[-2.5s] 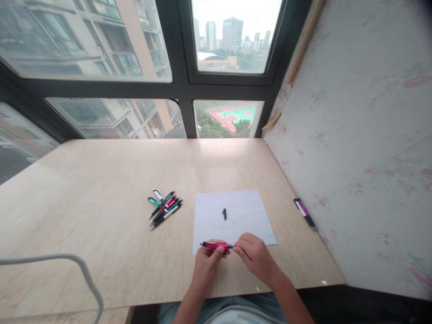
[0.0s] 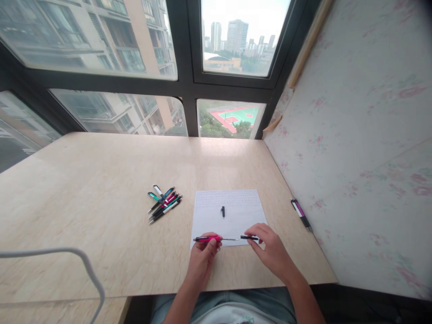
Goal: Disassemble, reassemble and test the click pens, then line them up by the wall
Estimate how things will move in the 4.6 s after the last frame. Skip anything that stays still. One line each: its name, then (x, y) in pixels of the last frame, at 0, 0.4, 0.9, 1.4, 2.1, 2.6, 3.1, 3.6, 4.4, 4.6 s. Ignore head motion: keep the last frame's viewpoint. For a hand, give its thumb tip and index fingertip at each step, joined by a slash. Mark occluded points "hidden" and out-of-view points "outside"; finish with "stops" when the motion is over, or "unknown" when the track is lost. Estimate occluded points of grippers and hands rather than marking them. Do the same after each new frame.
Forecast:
black pen grip section: (250, 238) (234, 218) (226, 214) stops
right hand: (251, 241)/(246, 239) (238, 220)/(234, 215) (234, 217)/(230, 224) (235, 240)/(232, 242) (234, 220)/(234, 221) (233, 219)/(231, 224) (235, 241)/(231, 242) (239, 239)/(233, 241) (234, 216)/(229, 213) (232, 215)/(228, 213)

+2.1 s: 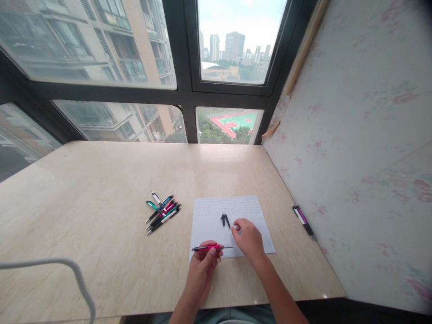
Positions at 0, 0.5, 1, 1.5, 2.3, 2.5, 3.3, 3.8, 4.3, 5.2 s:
pink click pen barrel: (208, 248) (208, 248) (211, 249) (210, 249) (208, 247) (208, 248) (211, 250) (210, 248) (210, 247) (217, 241)
thin ink refill: (228, 248) (229, 248) (231, 248) (231, 247) (229, 246) (229, 247) (231, 249) (250, 248) (231, 222) (230, 223)
left hand: (215, 249)/(215, 244) (215, 249)/(216, 245) (219, 251)/(220, 247) (219, 250)/(219, 246) (216, 249)/(217, 245) (217, 248)/(216, 245) (219, 251)/(221, 248) (218, 249)/(219, 245) (218, 248)/(216, 244) (228, 244)/(223, 243)
right hand: (235, 228)/(234, 228) (234, 227)/(232, 232) (236, 251)/(232, 253) (240, 249)/(234, 250) (235, 224)/(229, 220) (233, 222)/(228, 220) (238, 250)/(232, 253) (263, 249)/(258, 251) (238, 229)/(236, 222) (229, 240)/(224, 244)

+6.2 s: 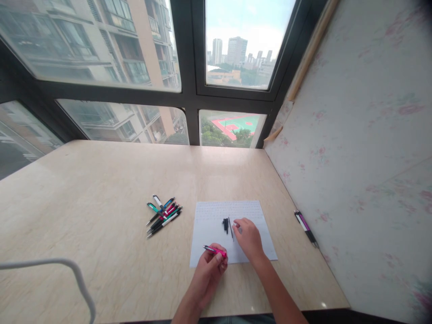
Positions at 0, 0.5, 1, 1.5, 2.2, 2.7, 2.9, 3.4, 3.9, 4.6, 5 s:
pink click pen barrel: (216, 251) (218, 248) (222, 252) (221, 246) (239, 240) (238, 227) stops
left hand: (223, 254)/(222, 253) (229, 253)/(226, 252) (229, 255)/(227, 252) (229, 253)/(228, 254) (231, 261)/(232, 258) (227, 262)/(229, 261) (224, 260)/(227, 257) (223, 262)/(225, 266) stops
right hand: (237, 226)/(233, 225) (233, 246)/(227, 251) (233, 249)/(228, 252) (231, 252)/(228, 257) (239, 236)/(237, 229) (239, 221)/(236, 216) (248, 225)/(244, 223) (245, 254)/(250, 269) (245, 253)/(248, 267) stops

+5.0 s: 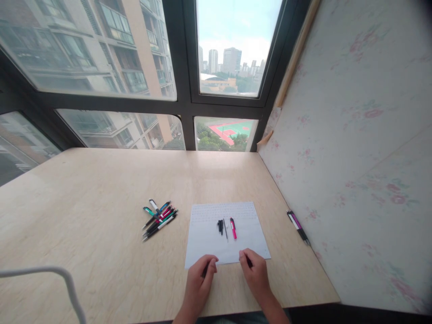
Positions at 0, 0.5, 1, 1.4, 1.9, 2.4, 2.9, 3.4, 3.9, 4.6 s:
pink click pen barrel: (234, 229) (234, 229) (234, 229) (234, 229) (234, 229) (234, 229) (234, 229) (230, 230) (210, 255) (213, 255)
left hand: (214, 264)/(218, 264) (211, 261)/(215, 263) (211, 264)/(217, 261) (212, 262)/(217, 264) (215, 263)/(214, 277) (215, 263)/(215, 276) (213, 262)/(215, 251) (213, 263)/(214, 254) (218, 255)/(219, 254) (219, 257)/(220, 259)
right hand: (241, 254)/(243, 268) (242, 253)/(240, 264) (241, 256)/(235, 253) (240, 255)/(234, 254) (241, 255)/(235, 260) (239, 255)/(241, 268) (236, 237)/(238, 238) (234, 239)/(235, 243) (222, 261)/(219, 261) (222, 255)/(218, 256)

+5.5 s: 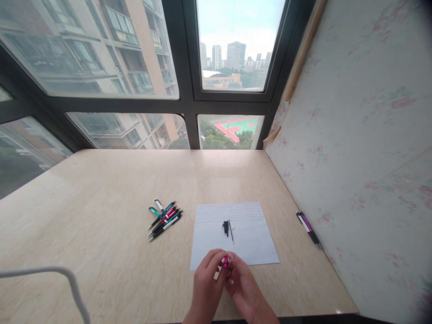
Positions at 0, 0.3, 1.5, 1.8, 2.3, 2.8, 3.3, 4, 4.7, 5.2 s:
pink click pen barrel: (225, 263) (223, 261) (212, 248) (210, 248) (213, 248) (225, 242) (238, 232) stops
left hand: (226, 264)/(230, 258) (226, 261)/(231, 258) (218, 251)/(220, 250) (216, 251)/(218, 251) (220, 252)/(221, 251) (225, 256)/(225, 253) (225, 260)/(226, 260) (223, 261)/(226, 260) (221, 262)/(221, 268) (220, 263)/(222, 263)
right hand: (230, 257)/(229, 256) (231, 256)/(229, 257) (230, 254)/(226, 260) (228, 255)/(225, 260) (228, 255)/(225, 260) (233, 256)/(230, 257) (242, 241)/(241, 244) (242, 242)/(242, 244) (243, 256)/(245, 268) (243, 255)/(242, 263)

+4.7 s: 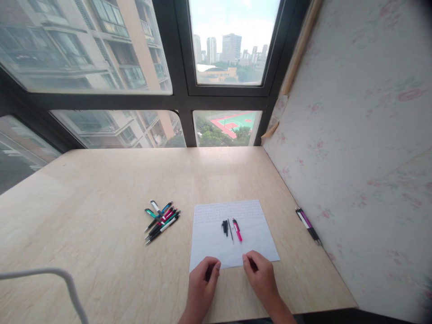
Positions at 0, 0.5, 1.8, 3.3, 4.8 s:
pink click pen barrel: (238, 229) (238, 229) (210, 249) (214, 251) (210, 250)
left hand: (221, 265)/(221, 271) (220, 265)/(222, 265) (210, 254)/(211, 253) (217, 256)/(218, 254) (211, 253)/(212, 253)
right hand: (244, 257)/(246, 269) (243, 256)/(242, 264) (237, 231)/(233, 232) (225, 260)/(223, 262) (232, 230)/(228, 226)

